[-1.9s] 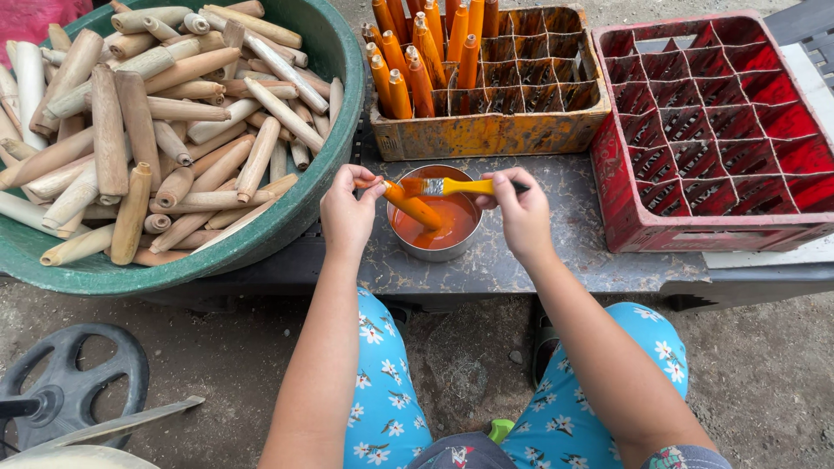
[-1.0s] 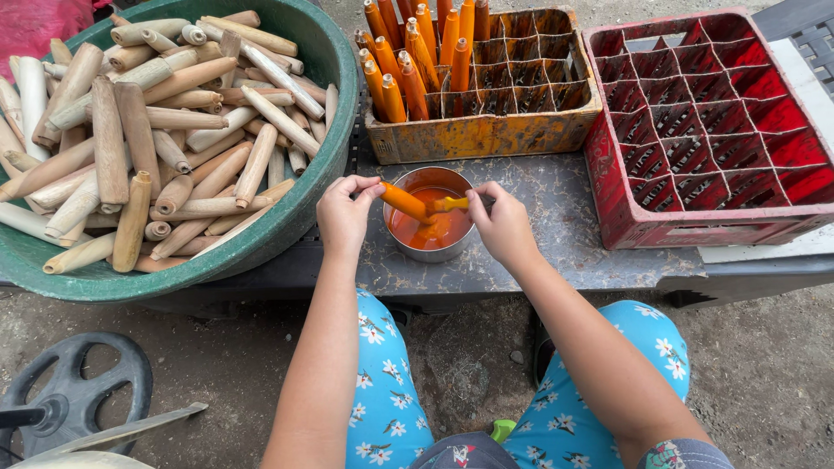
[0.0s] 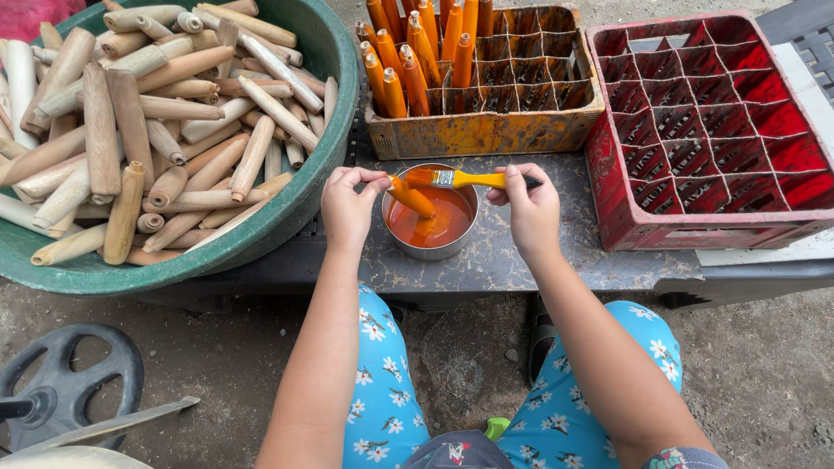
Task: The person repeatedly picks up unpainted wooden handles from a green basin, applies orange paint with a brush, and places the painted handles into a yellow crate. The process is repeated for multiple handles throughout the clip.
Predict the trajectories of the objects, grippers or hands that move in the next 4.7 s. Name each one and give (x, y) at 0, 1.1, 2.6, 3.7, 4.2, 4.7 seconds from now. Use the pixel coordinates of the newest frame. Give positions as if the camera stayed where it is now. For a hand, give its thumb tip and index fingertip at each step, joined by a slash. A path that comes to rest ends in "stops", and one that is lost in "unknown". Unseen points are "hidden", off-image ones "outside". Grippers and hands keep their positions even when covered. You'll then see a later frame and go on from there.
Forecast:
yellow-handled paintbrush: (474, 179) (474, 177) (459, 180) (457, 189) (458, 208) (482, 179)
tapered wooden handle: (412, 198) (414, 192) (399, 188) (403, 209) (388, 188) (379, 141)
left hand: (387, 182)/(380, 177) (402, 171)/(389, 179) (361, 178)/(356, 171) (380, 175)/(370, 184) (368, 153)/(362, 150) (312, 84)/(314, 83)
right hand: (511, 168)/(498, 172) (514, 169)/(501, 173) (488, 168)/(480, 172) (494, 175)/(482, 182) (474, 199)/(476, 201) (521, 170)/(505, 178)

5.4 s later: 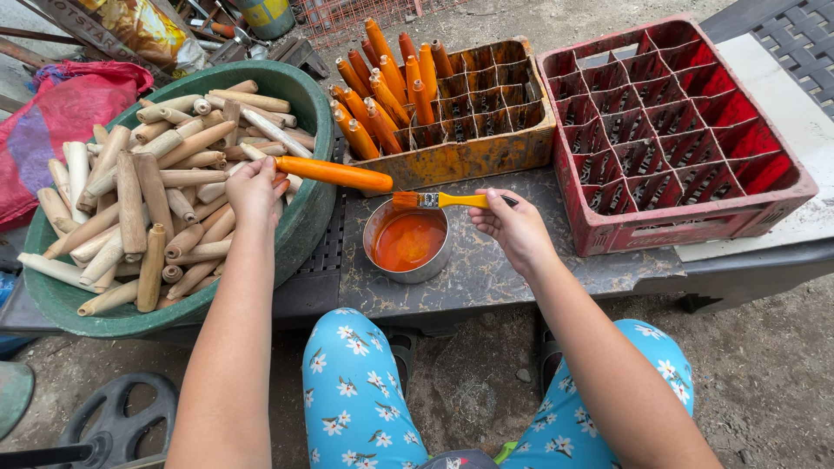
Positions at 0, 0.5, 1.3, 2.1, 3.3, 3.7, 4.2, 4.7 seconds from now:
yellow-handled paintbrush: (456, 201) (449, 195) (427, 222) (419, 232) (425, 222) (416, 232) (423, 227) (426, 225)
tapered wooden handle: (334, 173) (339, 173) (339, 153) (449, 43) (434, 85) stops
left hand: (269, 158)/(274, 160) (270, 157)/(278, 158) (281, 121)/(284, 119) outside/(427, 0) (279, 77)/(284, 62) (165, 188)/(159, 182) (252, 196)/(251, 197) (255, 182)/(252, 179)
right hand: (492, 191)/(477, 195) (477, 193)/(466, 191) (443, 226)/(438, 217) (422, 250)/(426, 240) (432, 235)/(433, 222) (424, 240)/(426, 227) (434, 232)/(436, 221) (436, 236)/(438, 224)

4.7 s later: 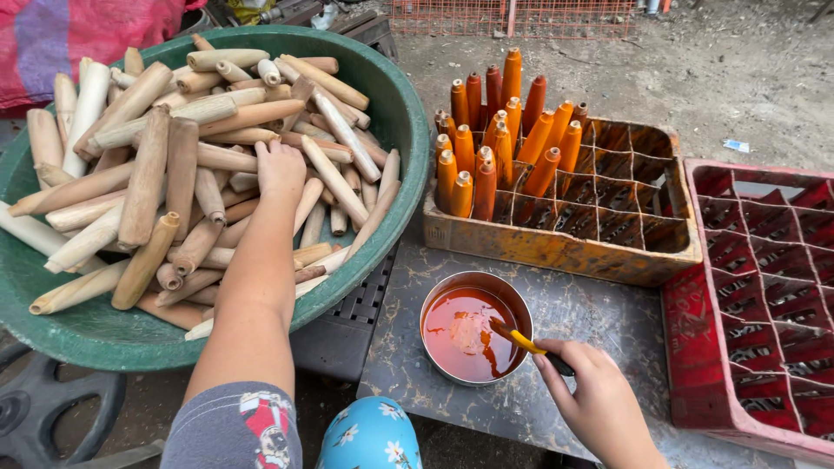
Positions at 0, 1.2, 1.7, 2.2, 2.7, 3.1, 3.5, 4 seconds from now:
yellow-handled paintbrush: (525, 343) (494, 336) (465, 360) (566, 323) (538, 324) (522, 340) (530, 333) (480, 322)
tapered wooden handle: hidden (416, 322) (419, 313) (462, 312) (458, 311) (458, 325) (452, 327) (426, 315)
left hand: (293, 166)/(289, 159) (423, 306)/(408, 283) (421, 300)/(401, 266) (451, 283)/(440, 261) (432, 285)/(429, 269) (435, 300)/(435, 285) (430, 301)/(431, 285) (384, 292)/(384, 278)
right hand: (537, 365)/(541, 347) (497, 351)/(501, 335) (477, 368)/(476, 352) (620, 324)/(597, 321) (579, 319)/(563, 320) (541, 334)/(542, 332) (560, 325)/(551, 324) (485, 333)/(489, 319)

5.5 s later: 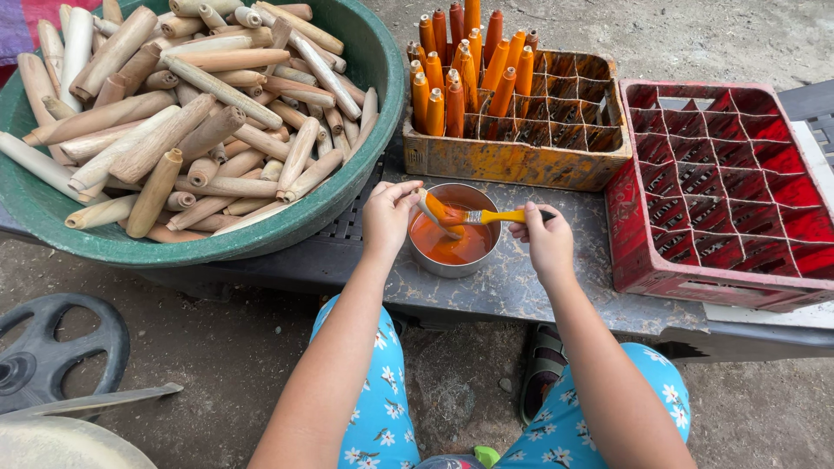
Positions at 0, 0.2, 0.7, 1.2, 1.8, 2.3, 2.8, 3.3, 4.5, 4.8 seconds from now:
yellow-handled paintbrush: (498, 216) (503, 219) (500, 209) (502, 200) (501, 208) (488, 216) (497, 209) (476, 212) (491, 206) (492, 226)
left hand: (417, 196)/(420, 183) (417, 196)/(419, 185) (411, 195)/(420, 184) (408, 197)/(407, 173) (414, 196)/(416, 172) (414, 196)/(415, 171) (410, 195)/(405, 182) (410, 198)/(402, 185) (414, 197)/(414, 179) (411, 197)/(408, 180)
right hand: (532, 201)/(520, 208) (520, 210)/(521, 217) (516, 206)/(516, 206) (542, 192)/(528, 195) (545, 196)/(528, 201) (527, 201)/(515, 210) (515, 203)/(515, 205) (492, 215)/(490, 209) (535, 199)/(519, 204) (515, 211)/(513, 218)

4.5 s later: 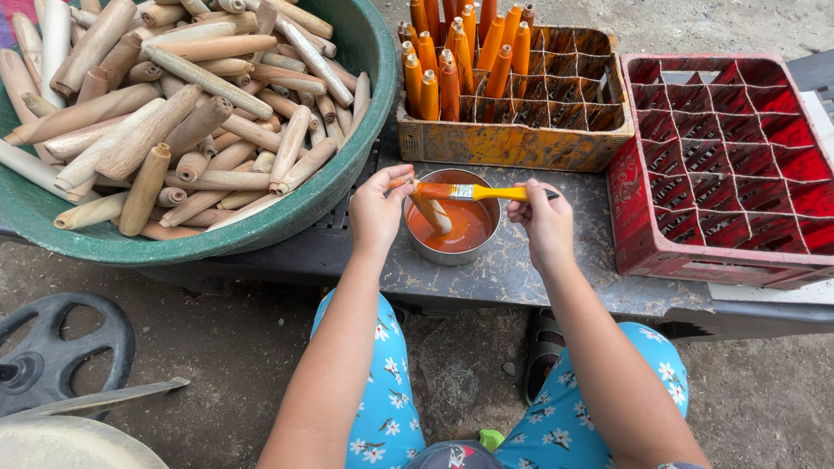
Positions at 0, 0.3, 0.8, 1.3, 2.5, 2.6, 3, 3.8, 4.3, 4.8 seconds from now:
yellow-handled paintbrush: (490, 193) (491, 213) (489, 206) (485, 202) (489, 199) (478, 200) (483, 215) (479, 196) (493, 189) (490, 192)
left hand: (410, 186)/(409, 167) (407, 187)/(404, 169) (408, 187)/(403, 171) (406, 187)/(402, 169) (404, 186)/(397, 173) (404, 186)/(396, 174) (402, 185)/(392, 174) (406, 188)/(406, 177) (405, 189)/(407, 166) (408, 187)/(409, 165)
right hand: (535, 184)/(519, 190) (515, 197)/(513, 204) (508, 194)/(507, 199) (517, 189)/(510, 195) (501, 196)/(504, 196) (484, 209)/(489, 202) (502, 203)/(502, 206) (485, 205)/(489, 197) (532, 179)/(518, 183) (537, 181)/(518, 188)

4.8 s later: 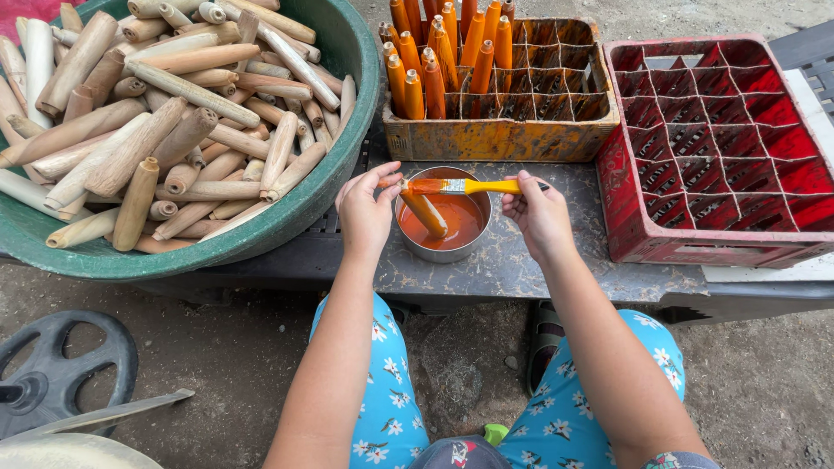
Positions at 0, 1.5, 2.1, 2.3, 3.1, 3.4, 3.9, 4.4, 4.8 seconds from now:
yellow-handled paintbrush: (480, 186) (493, 194) (486, 215) (485, 212) (491, 211) (487, 203) (488, 212) (482, 205) (485, 212)
left hand: (397, 186)/(397, 164) (402, 186)/(403, 174) (399, 188)/(400, 174) (398, 188)/(397, 174) (394, 188)/(394, 177) stops
right hand: (526, 173)/(507, 181) (528, 178)/(515, 188) (502, 198)/(503, 206) (500, 200)/(506, 204) (510, 194)/(510, 202) (514, 186)/(508, 195) (504, 199)/(508, 202) (485, 208)/(492, 200) (502, 197)/(502, 202)

